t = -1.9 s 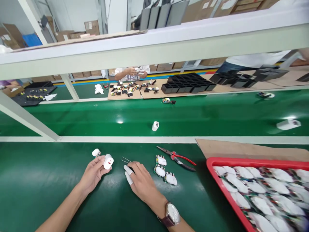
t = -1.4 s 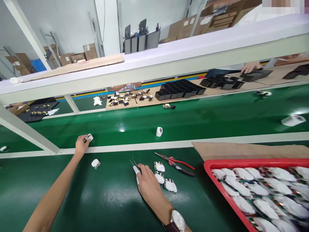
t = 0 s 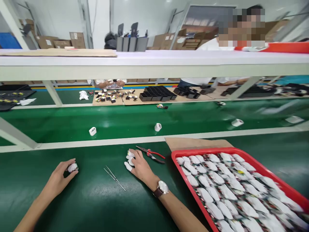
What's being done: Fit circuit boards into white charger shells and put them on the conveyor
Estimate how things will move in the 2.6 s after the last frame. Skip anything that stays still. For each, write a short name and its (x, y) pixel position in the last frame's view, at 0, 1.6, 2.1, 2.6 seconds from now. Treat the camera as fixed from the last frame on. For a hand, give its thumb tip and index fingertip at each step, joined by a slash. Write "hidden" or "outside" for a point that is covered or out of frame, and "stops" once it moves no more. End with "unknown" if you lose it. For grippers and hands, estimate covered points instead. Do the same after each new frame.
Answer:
white-topped circuit board: (73, 168) hidden hidden (43, 192)
three white-topped circuit boards: (131, 158) hidden hidden (56, 190)

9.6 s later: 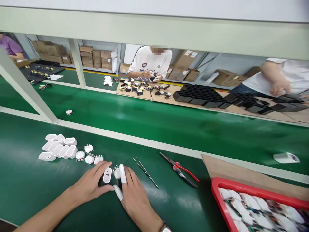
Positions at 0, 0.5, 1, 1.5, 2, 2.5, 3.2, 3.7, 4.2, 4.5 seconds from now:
metal tweezers: (146, 173) (146, 173) (146, 173) (146, 173) (146, 173) (146, 173) (125, 181) (124, 181) (124, 181) (126, 176)
white charger shell: (107, 175) (105, 177) (104, 181) (104, 181) (108, 184) (111, 181) (109, 183) stops
white-topped circuit board: (117, 173) (113, 178) (100, 204) (100, 193) (105, 188) (112, 182) (104, 186) (102, 186) (102, 186) (102, 189)
left hand: (110, 184)/(111, 163) (106, 184)/(109, 164) (106, 182)/(108, 164) (105, 183)/(111, 166) (107, 188)/(111, 168) (105, 187)/(113, 187) (107, 188)/(111, 180) (107, 188)/(110, 177) (107, 188)/(111, 178) (108, 188)/(114, 184)
right hand: (118, 181)/(118, 171) (121, 177)/(119, 168) (122, 187)/(116, 178) (120, 190)/(113, 174) (112, 192)/(108, 181) (121, 182)/(118, 171) (132, 189)/(131, 198) (131, 187)/(129, 196) (130, 189)/(128, 197) (132, 182)/(130, 186)

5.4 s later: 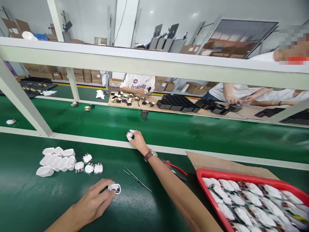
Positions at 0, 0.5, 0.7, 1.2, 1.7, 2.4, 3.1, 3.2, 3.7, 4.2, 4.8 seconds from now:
white charger shell: (114, 189) (104, 175) (119, 181) (105, 130) (115, 138) stops
white-topped circuit board: (130, 135) (116, 176) (116, 176) (116, 174) (114, 174) (126, 187) (117, 187) (117, 187) (117, 187) (116, 187) (115, 190)
white charger shell: hidden hidden hidden hidden (70, 163) (113, 184) (112, 186) (112, 187) (112, 187) (114, 188) (113, 192)
left hand: (110, 196)/(117, 197) (98, 168)/(100, 169) (107, 172)/(105, 172) (98, 129)/(96, 127) (70, 168)/(69, 168) (112, 193)/(114, 170) (113, 193)/(115, 173) (113, 193)/(115, 173) (113, 194)/(116, 175) (113, 194)/(117, 177) (111, 197)/(115, 177)
right hand: (128, 138)/(127, 134) (142, 172)/(136, 165) (141, 171)/(136, 163) (122, 179)/(116, 169) (121, 179)/(114, 174) (131, 191)/(128, 179) (127, 194)/(118, 185) (126, 193)/(118, 186) (128, 196)/(120, 192) (123, 194)/(121, 197) (119, 195)/(113, 190)

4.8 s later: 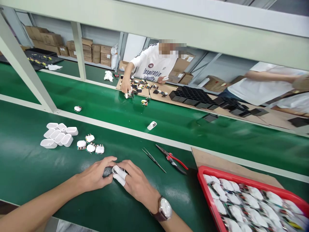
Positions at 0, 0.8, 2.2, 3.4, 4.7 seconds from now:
metal tweezers: (154, 160) (154, 160) (138, 150) hidden (150, 156)
white charger shell: (113, 171) (122, 168) (123, 174) (144, 122) (144, 122)
white-topped circuit board: (78, 108) (78, 108) (78, 108) (78, 108) (138, 156)
white-topped circuit board: (11, 92) (11, 92) (11, 92) (101, 123) (102, 136)
left hand: (110, 175)/(116, 159) (112, 175)/(118, 162) (114, 167)/(114, 168) (99, 125)/(103, 120) (111, 180)/(117, 155)
right hand: (118, 175)/(113, 169) (132, 166)/(130, 154) (143, 154)/(138, 151) (127, 125)/(128, 119) (132, 158)/(127, 147)

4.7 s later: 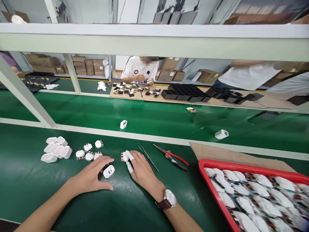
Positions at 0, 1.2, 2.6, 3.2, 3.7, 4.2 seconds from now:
white-topped circuit board: (125, 157) (112, 171) (117, 171) hidden hidden hidden
white charger shell: (109, 171) (111, 172) (116, 173) (115, 166) (91, 121) (97, 122)
left hand: (111, 187)/(114, 161) (110, 178)/(115, 158) (112, 179)/(119, 178) (112, 159)/(111, 162) (90, 121)/(89, 119) (66, 157)/(64, 158)
right hand: (130, 162)/(124, 151) (122, 180)/(116, 172) (128, 173)/(122, 165) (127, 169)/(122, 164) (127, 169)/(122, 166) (98, 164)/(102, 161)

